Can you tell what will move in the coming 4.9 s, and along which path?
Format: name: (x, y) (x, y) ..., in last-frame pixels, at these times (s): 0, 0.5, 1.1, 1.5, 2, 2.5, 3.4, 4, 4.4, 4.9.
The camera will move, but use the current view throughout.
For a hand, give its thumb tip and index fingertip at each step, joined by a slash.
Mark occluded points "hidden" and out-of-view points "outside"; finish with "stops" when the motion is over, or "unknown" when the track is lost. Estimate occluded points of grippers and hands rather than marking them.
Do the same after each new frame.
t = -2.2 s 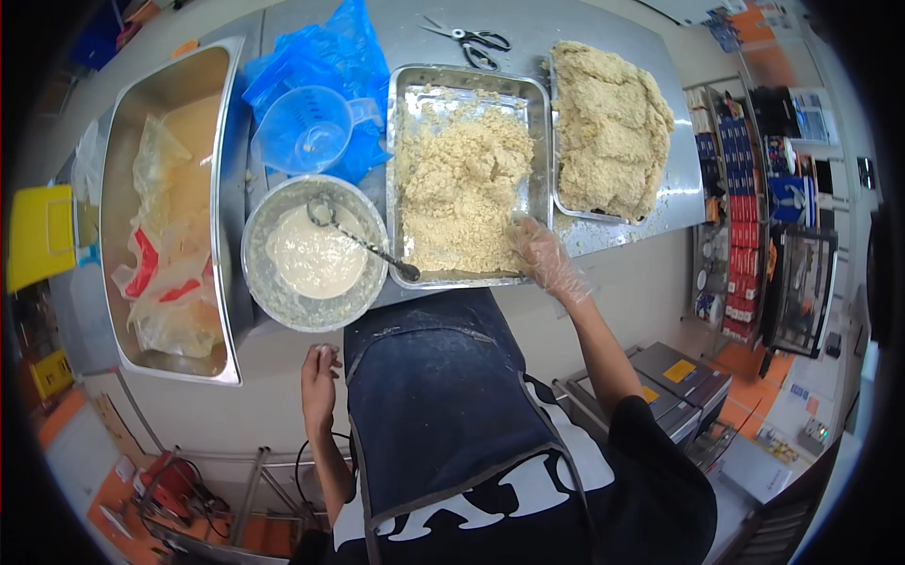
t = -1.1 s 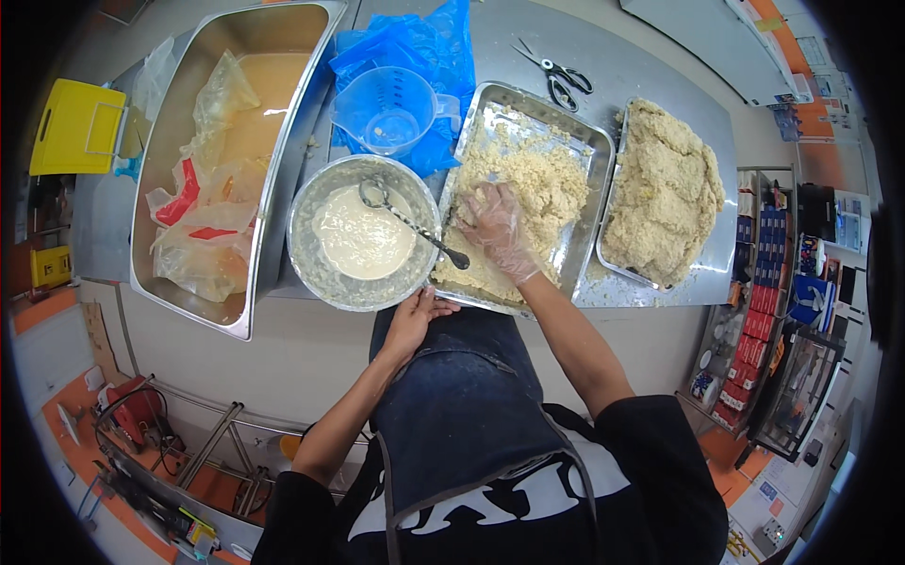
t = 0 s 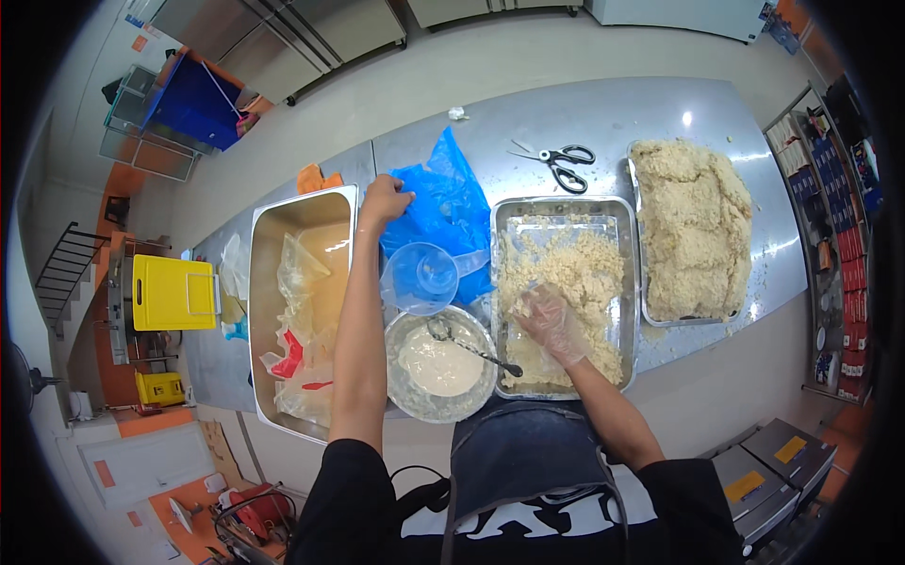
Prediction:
blue plastic bag: (436, 212) (433, 204) (445, 220) (445, 220) (443, 212) (430, 207) (423, 213) (442, 217) (468, 219) (466, 231)
clear plastic measuring jug: (421, 278) (421, 278) (411, 229) (496, 123) (486, 132) stops
clump of breading dough: (532, 299) (535, 285) (545, 291) (547, 311) (569, 330) (569, 338) (575, 340) (570, 331) (580, 346) (573, 338)
left hand: (413, 192)/(400, 186) (397, 165)/(391, 165) (384, 212)/(393, 205) (465, 128)/(467, 127) (444, 155)/(417, 148) (433, 181)/(410, 161) (380, 170)/(381, 147) (386, 165)/(379, 129) (430, 164)/(433, 136) (428, 171)/(425, 159)
right hand: (516, 310)/(525, 291) (525, 287)/(529, 274) (531, 295)/(541, 283) (541, 304)/(545, 295) (583, 299)/(559, 305) (580, 312)/(564, 306) (588, 314)/(569, 313) (585, 308)/(566, 302) (595, 324)/(576, 317) (588, 318)/(568, 312)

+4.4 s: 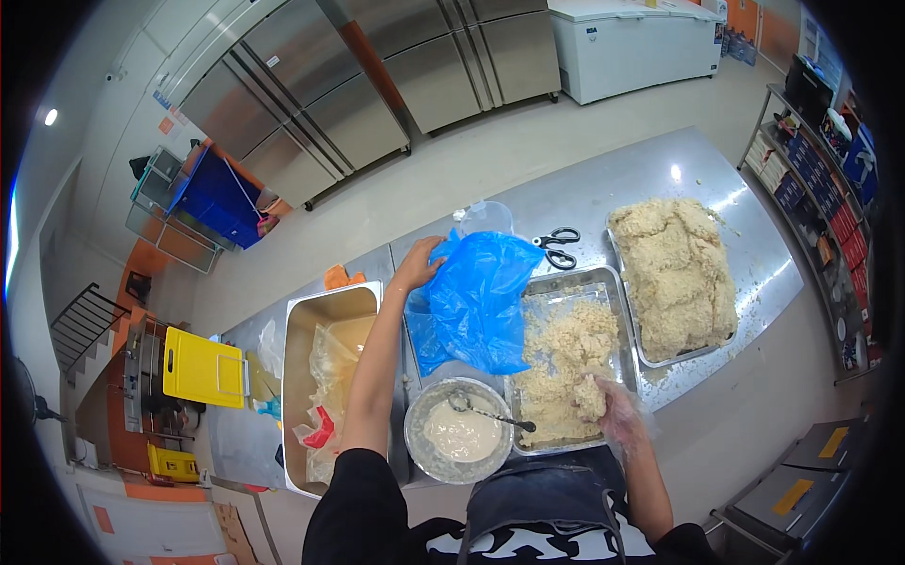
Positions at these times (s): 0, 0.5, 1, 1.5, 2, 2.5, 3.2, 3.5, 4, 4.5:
blue plastic bag: (478, 299) (478, 310) (468, 322) (451, 357) (440, 360) (439, 355) (430, 362) (431, 356) (449, 327) (448, 326)
clump of breading dough: (590, 398) (583, 392) (584, 363) (444, 298) (448, 316) (439, 314) hidden hidden hidden hidden
left hand: (444, 259)/(444, 235) (443, 266)/(440, 255) (440, 286)/(440, 276) (460, 344)/(457, 334) (456, 347)/(449, 336) (448, 335)/(442, 325) (428, 337)/(422, 332) (423, 341)/(420, 339) (390, 282)/(406, 285) (415, 301)/(423, 303)
right hand: (600, 376)/(583, 374) (593, 371)/(576, 371) (596, 335)/(575, 332) (417, 286)/(421, 292) (434, 323)/(441, 315) (434, 326)/(443, 317) (426, 315)/(428, 303) (444, 306)/(436, 289) (569, 370)/(565, 330) (574, 376)/(564, 351)

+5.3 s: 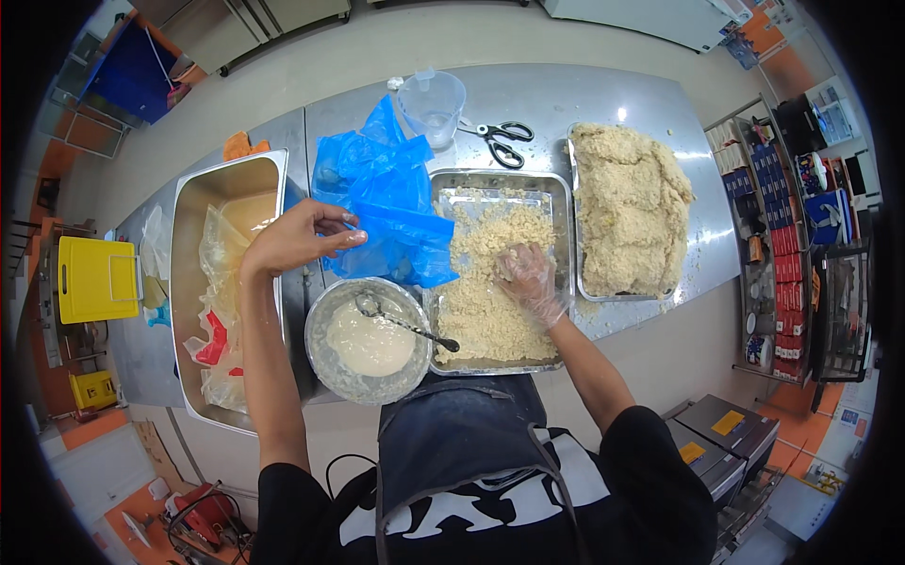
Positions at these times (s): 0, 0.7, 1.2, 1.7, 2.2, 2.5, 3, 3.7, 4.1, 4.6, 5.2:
blue plastic bag: (389, 226) (396, 231) (391, 224) (359, 194) (379, 202) (377, 206) (389, 199) (396, 204) (393, 208) (400, 208) (388, 204)
left hand: (362, 235)/(354, 227) (353, 241)/(356, 234) (366, 252)/(362, 244) (285, 198)/(289, 201) (404, 250)/(401, 243) (403, 252)/(395, 247) (436, 245)/(405, 230) (423, 237)/(398, 226) (400, 250)/(376, 241) (435, 249)/(402, 229) (409, 243)/(402, 237)
right hand: (500, 274)/(501, 254) (483, 256)/(507, 226) (477, 252)/(492, 218) (474, 285)/(487, 249) (449, 291)/(473, 251) (455, 286)/(475, 253) (462, 279)/(476, 253) (455, 308)/(455, 278) (457, 313)/(458, 275) (451, 291)/(473, 255) (452, 299)/(459, 264)

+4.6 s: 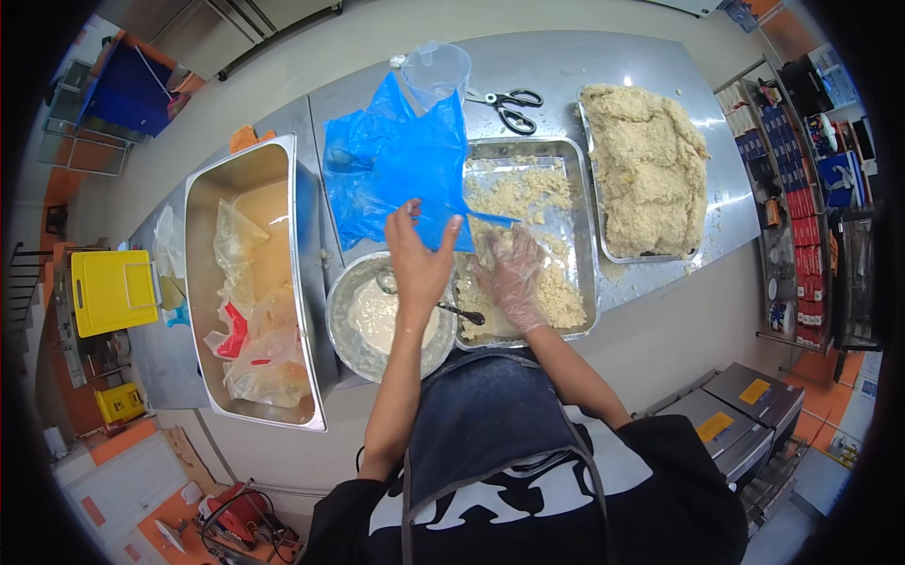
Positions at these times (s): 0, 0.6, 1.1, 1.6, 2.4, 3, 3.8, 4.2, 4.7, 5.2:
blue plastic bag: (413, 178) (401, 177) (403, 180) (401, 183) (415, 172) (426, 182) (434, 191) (460, 186) stops
large clump of breading dough: hidden hidden hidden (482, 248) (492, 249) (532, 248) (502, 249) (522, 249) (518, 250) (512, 246)
left hand: (453, 216)/(417, 200) (425, 214)/(418, 208) (399, 217)/(396, 218) (385, 244)/(388, 231) (412, 248)/(418, 219) (432, 237)/(419, 216) (469, 259)/(460, 233) (489, 253)/(477, 228) (496, 259)/(486, 237) (494, 259)/(476, 240)
right hand: (472, 262)/(492, 223) (475, 270)/(479, 233) (460, 259)/(459, 230) (471, 276)/(461, 245) (477, 259)/(472, 238) (545, 210)/(514, 208) (482, 217)/(479, 215) (510, 212)/(507, 217) (492, 233)/(499, 239) (505, 223)/(498, 223)

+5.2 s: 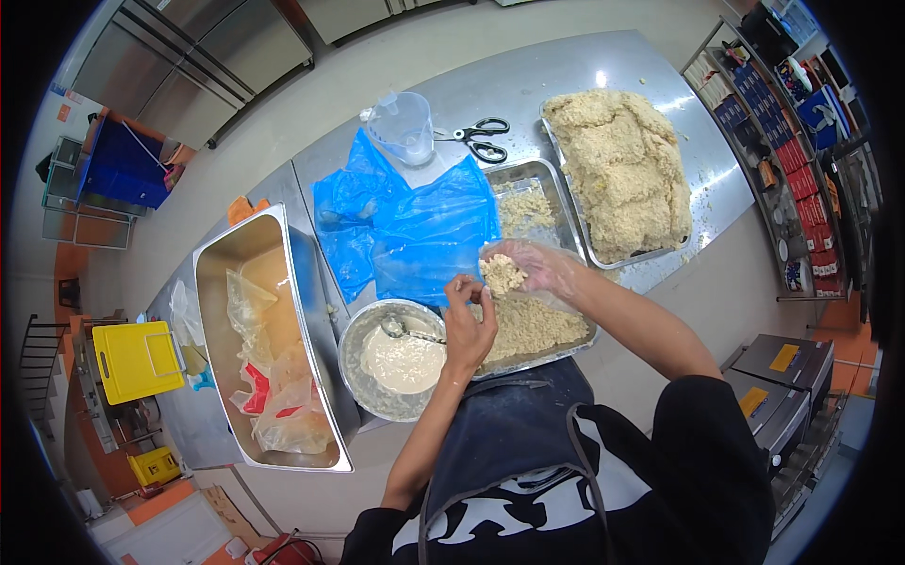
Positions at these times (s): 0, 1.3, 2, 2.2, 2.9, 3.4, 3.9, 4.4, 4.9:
blue plastic bag: (437, 233) (418, 209) (393, 201) (364, 220) (385, 218) (388, 217) (396, 230) stops
left hand: (486, 288)/(466, 274) (444, 256)/(417, 248) (355, 217)/(332, 217) (307, 210)/(286, 213) (363, 268)/(342, 261) (382, 271)/(364, 261) (361, 338)/(338, 325) (291, 457)/(277, 458) (302, 454)/(295, 454)
right hand: (491, 252)/(486, 253) (465, 242)/(458, 240) (495, 238)/(494, 203) (477, 284)/(468, 244) (479, 311)/(460, 288) (513, 278)/(508, 244) (501, 303)/(490, 275) (509, 262)/(521, 262) (532, 228)/(526, 243)

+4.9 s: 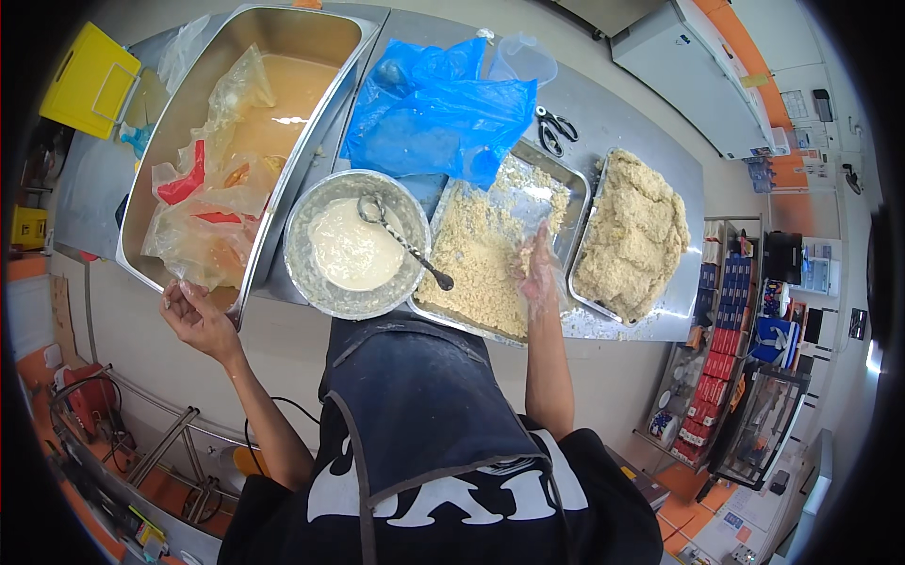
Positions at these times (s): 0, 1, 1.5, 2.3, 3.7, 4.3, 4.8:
small lump of breading dough: (526, 257) (529, 241) (510, 235) (524, 246) (499, 217) (510, 232) (516, 235)
right hand: (538, 223)/(520, 230) (548, 215)/(535, 212) (517, 217)/(508, 211) (543, 208)/(534, 213) (504, 196)/(502, 188) (516, 201)/(512, 209) (531, 209)/(520, 203)

